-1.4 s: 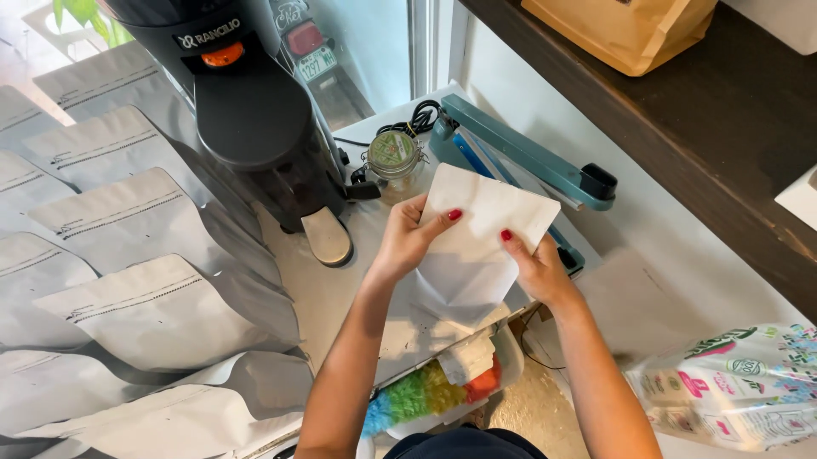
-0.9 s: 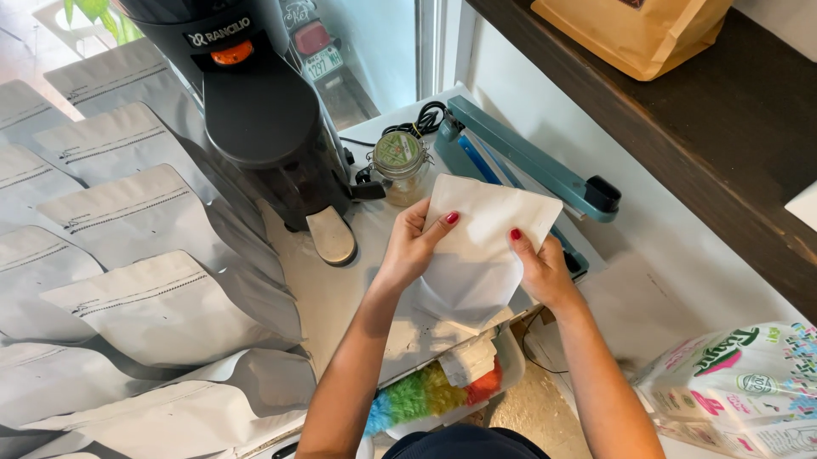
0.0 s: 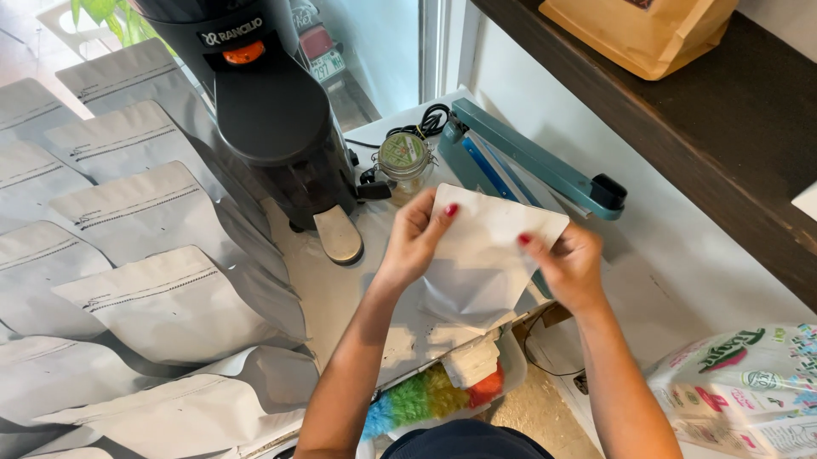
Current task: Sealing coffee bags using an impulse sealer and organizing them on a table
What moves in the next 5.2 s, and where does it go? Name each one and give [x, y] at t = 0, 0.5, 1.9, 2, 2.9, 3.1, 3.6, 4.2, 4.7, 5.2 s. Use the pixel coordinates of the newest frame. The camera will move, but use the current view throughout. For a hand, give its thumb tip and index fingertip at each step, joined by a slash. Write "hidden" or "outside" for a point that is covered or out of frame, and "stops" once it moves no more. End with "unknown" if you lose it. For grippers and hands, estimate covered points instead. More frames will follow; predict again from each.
white coffee pouch: [486, 252] [482, 246] [481, 241] [481, 241] [473, 253] [473, 254] [473, 250] [476, 243] [476, 225] [458, 250]
teal impulse sealer lever arm: [536, 157] [536, 157] [536, 157] [529, 154] [507, 164] [507, 163] [507, 165] [523, 148] [536, 156] [536, 156]
left hand: [458, 203]/[465, 205] [488, 201]/[482, 207] [494, 204]/[487, 207] [494, 204]/[488, 208] [503, 204]/[493, 210] [503, 202]/[494, 209] [504, 201]/[493, 206] [505, 215]/[496, 206] [491, 199]/[483, 190] [448, 198]/[439, 188]
right hand: [520, 236]/[523, 243] [521, 231]/[508, 238] [585, 168]/[572, 158] [561, 176]/[569, 160] [531, 223]/[556, 194] [530, 223]/[556, 193] [532, 225]/[555, 193] [549, 195]/[570, 167] [588, 182]/[612, 152] [511, 199]/[511, 197]

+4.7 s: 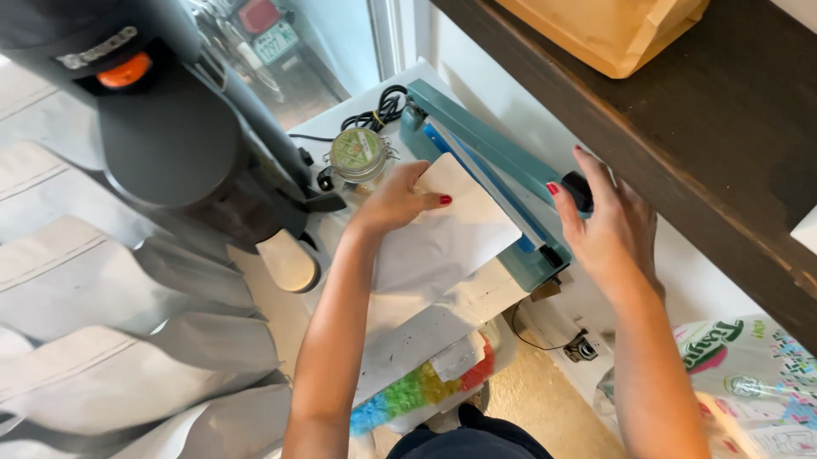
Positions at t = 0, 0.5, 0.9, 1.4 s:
white coffee pouch: [440, 232] [419, 270] [409, 285] [406, 313]
left hand: [454, 203]/[445, 192] [398, 222]/[388, 209] [380, 232]/[371, 210] [373, 272]/[372, 279]
right hand: [555, 187]/[579, 149] [474, 205]/[474, 203] [450, 207]/[448, 200] [452, 238]/[453, 237]

